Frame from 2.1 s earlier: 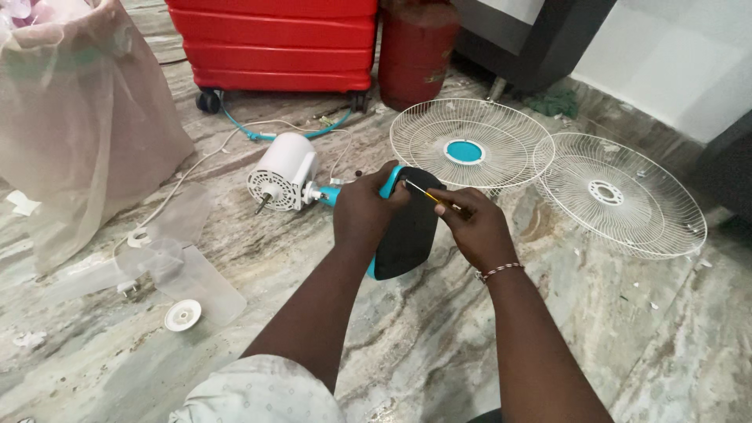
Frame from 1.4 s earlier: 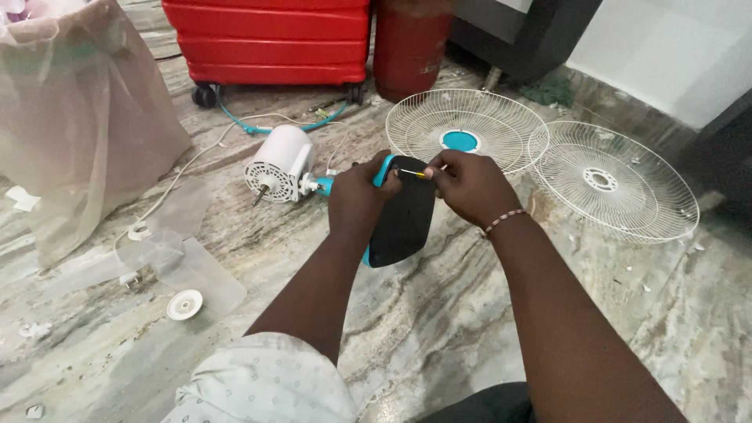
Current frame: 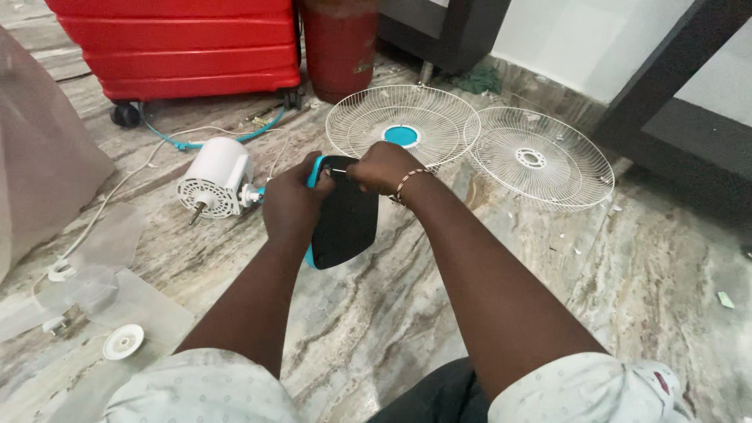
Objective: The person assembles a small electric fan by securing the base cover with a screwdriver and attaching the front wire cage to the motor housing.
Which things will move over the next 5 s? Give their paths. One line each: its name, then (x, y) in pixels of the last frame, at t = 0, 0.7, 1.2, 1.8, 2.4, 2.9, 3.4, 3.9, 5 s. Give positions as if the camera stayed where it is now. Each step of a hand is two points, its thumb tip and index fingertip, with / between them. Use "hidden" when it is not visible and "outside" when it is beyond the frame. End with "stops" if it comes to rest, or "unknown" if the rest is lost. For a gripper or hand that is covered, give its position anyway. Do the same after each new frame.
turquoise table fan body with white motor and black base cover: (329, 211) (325, 210) (322, 209) (324, 209) (324, 209) (323, 208) (323, 207) (325, 208) (310, 208)
yellow-handled screwdriver: (351, 173) (349, 171) (348, 170) (356, 172) (351, 175) (349, 167) (350, 168) (355, 175) (344, 192)
left hand: (329, 174)/(316, 150) (325, 174)/(312, 149) (325, 172)/(312, 149) (324, 172)/(311, 147) (322, 171)/(312, 148) (322, 169)/(309, 147) (321, 169)/(308, 146) (320, 171)/(307, 148) (310, 194)/(300, 168)
right hand: (353, 177)/(364, 187) (350, 168)/(361, 179) (349, 177)/(355, 169) (352, 179)/(359, 171) (350, 178)/(358, 182) (350, 172)/(352, 167) (351, 178)/(358, 166) (350, 171)/(361, 180) (344, 188)/(343, 204)

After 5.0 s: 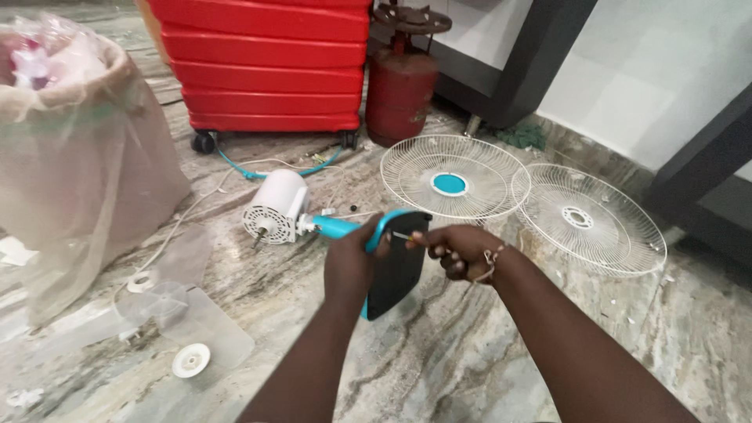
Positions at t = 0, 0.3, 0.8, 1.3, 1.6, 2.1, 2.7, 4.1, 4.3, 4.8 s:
yellow-handled screwdriver: (417, 240) (414, 278) (436, 288) (397, 209) (375, 197) (366, 200) (424, 185) (457, 287) stops
small black rubber foot: (354, 208) (354, 208) (354, 208) (354, 208) (354, 208) hidden hidden (440, 301) stops
left hand: (389, 240)/(381, 214) (380, 286)/(369, 253) (364, 304)/(352, 269) (337, 231)/(328, 249) (336, 189)/(336, 191) (344, 189)/(347, 195) (364, 193)/(363, 191) (437, 307)/(433, 303) stops
right hand: (418, 236)/(414, 250) (411, 288)/(425, 297) (431, 301)/(448, 300) (395, 221)/(394, 216) (383, 208)/(381, 207) (372, 210)/(371, 207) (413, 192)/(413, 192) (438, 310)/(444, 295) stops

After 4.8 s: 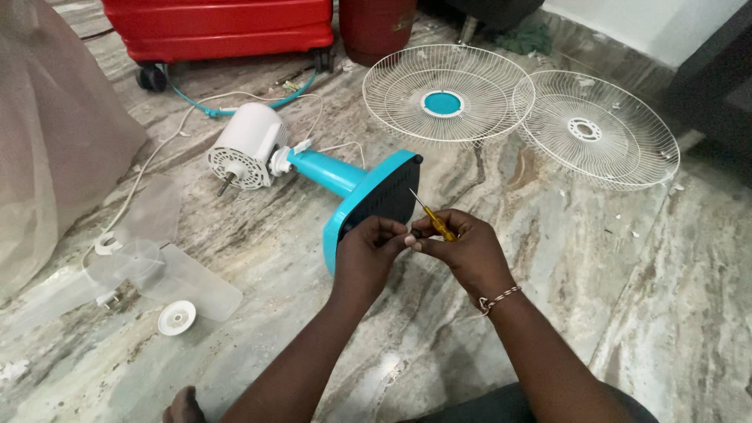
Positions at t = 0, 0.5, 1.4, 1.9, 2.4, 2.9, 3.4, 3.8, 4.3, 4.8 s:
turquoise table fan body with white motor and black base cover: (345, 180) (345, 180) (338, 195) (300, 136) (284, 111) (258, 111) (266, 113) (266, 111) (262, 109) (225, 85)
yellow-handled screwdriver: (434, 219) (433, 226) (463, 210) (421, 197) (387, 177) (376, 177) (366, 183) (363, 182) (340, 178) (300, 146)
small black rubber foot: (415, 236) hidden hidden hidden hidden (346, 196) (332, 206) (324, 205) hidden hidden
left hand: (411, 238)/(403, 234) (402, 242)/(403, 243) (359, 253)/(344, 263) (279, 182)/(282, 192) (335, 169)/(315, 159) (310, 187)/(281, 166) (308, 194)/(285, 176) (304, 196)/(283, 177) (301, 200)/(273, 177) (246, 175)/(231, 151)
right hand: (414, 243)/(419, 228) (417, 243)/(414, 235) (446, 220)/(447, 211) (413, 199)/(412, 191) (374, 183)/(372, 172) (359, 192)/(360, 182) (347, 203)/(350, 190) (339, 203)/(347, 186) (317, 197)/(328, 182) (275, 170)/(286, 153)

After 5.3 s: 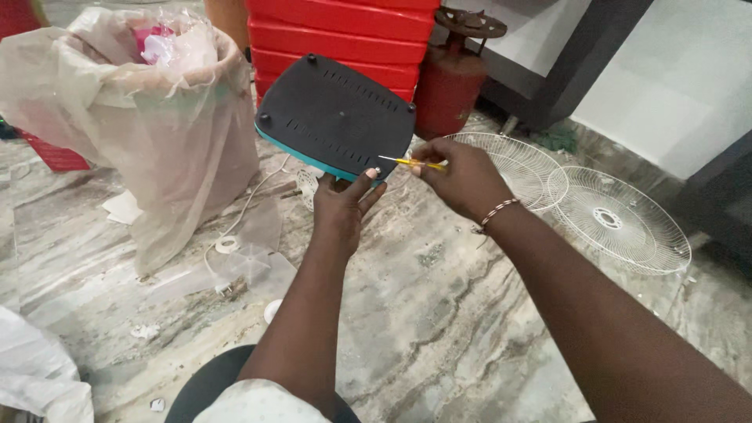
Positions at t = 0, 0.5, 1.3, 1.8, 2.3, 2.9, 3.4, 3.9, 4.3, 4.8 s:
left hand: (372, 175)/(356, 161) (379, 177)/(364, 165) (381, 178)/(365, 166) (383, 179)/(366, 170) (384, 185)/(365, 171) (382, 185)/(362, 168) (382, 184)/(364, 170) (382, 184)/(362, 169) (383, 187)/(366, 175) (384, 191)/(364, 174)
right hand: (414, 171)/(419, 158) (415, 161)/(421, 151) (413, 161)/(420, 155) (420, 166)/(422, 150) (411, 158)/(410, 149) (406, 156)/(416, 146) (404, 163)/(416, 150) (406, 164)/(420, 154) (408, 159)/(420, 155) (399, 156)/(404, 154)

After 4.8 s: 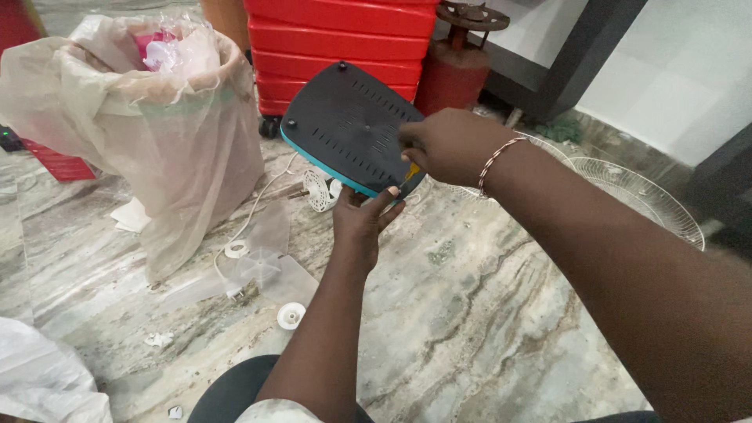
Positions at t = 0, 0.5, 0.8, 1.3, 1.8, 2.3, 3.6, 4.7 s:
turquoise table fan body with white motor and black base cover: (353, 133) (354, 135) (354, 137) (360, 140) (364, 141) (372, 149) (370, 147) (377, 156)
yellow-handled screwdriver: (412, 170) (412, 175) (412, 178) (415, 188) (445, 301) (511, 377) (447, 208) (434, 207)
left hand: (395, 191)/(373, 175) (395, 193)/(376, 177) (396, 195)/(379, 180) (400, 199)/(382, 186) (401, 199)/(382, 183) (408, 206)/(388, 192) (406, 208)/(387, 193) (410, 219)/(391, 204)
right hand: (411, 155)/(416, 153) (408, 174)/(414, 148) (408, 159)/(422, 156) (414, 170)/(439, 171) (426, 199)/(427, 196) (473, 370)/(495, 348) (455, 217)/(448, 201) (439, 213)/(437, 203)

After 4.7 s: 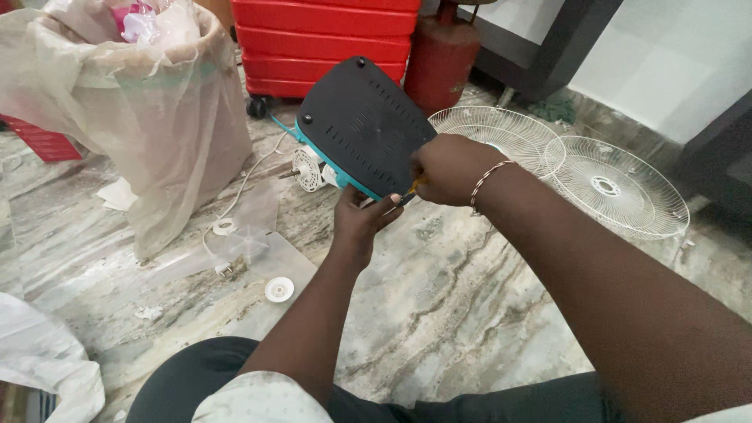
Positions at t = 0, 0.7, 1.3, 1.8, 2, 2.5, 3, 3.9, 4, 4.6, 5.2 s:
turquoise table fan body with white motor and black base cover: (362, 134) (365, 138) (367, 139) (370, 142) (382, 155) (400, 178) (413, 202) (420, 198) (426, 196) (459, 208) (468, 217)
yellow-handled screwdriver: (417, 183) (415, 198) (416, 200) (422, 208) (435, 220) (467, 263) (514, 252) (471, 221) (478, 213) (535, 207) (548, 200)
small black rubber foot: hidden hidden hidden hidden hidden hidden (468, 248) (452, 228) hidden hidden hidden
left hand: (394, 197)/(377, 182) (394, 201)/(377, 186) (397, 204)/(377, 188) (401, 206)/(382, 190) (414, 219)/(395, 206) (445, 241)/(410, 210) (458, 263)/(448, 243) (423, 251)/(426, 240) (391, 226)/(389, 214) (366, 157)/(357, 168) (392, 152)/(385, 150)
right hand: (423, 190)/(422, 180) (419, 193)/(426, 187) (423, 196)/(425, 191) (436, 218)/(440, 216) (436, 227)/(447, 225) (463, 274)/(472, 281) (507, 258)/(505, 263) (446, 248)/(475, 203) (453, 241)/(479, 200) (502, 208)/(526, 218) (543, 199)/(542, 214)

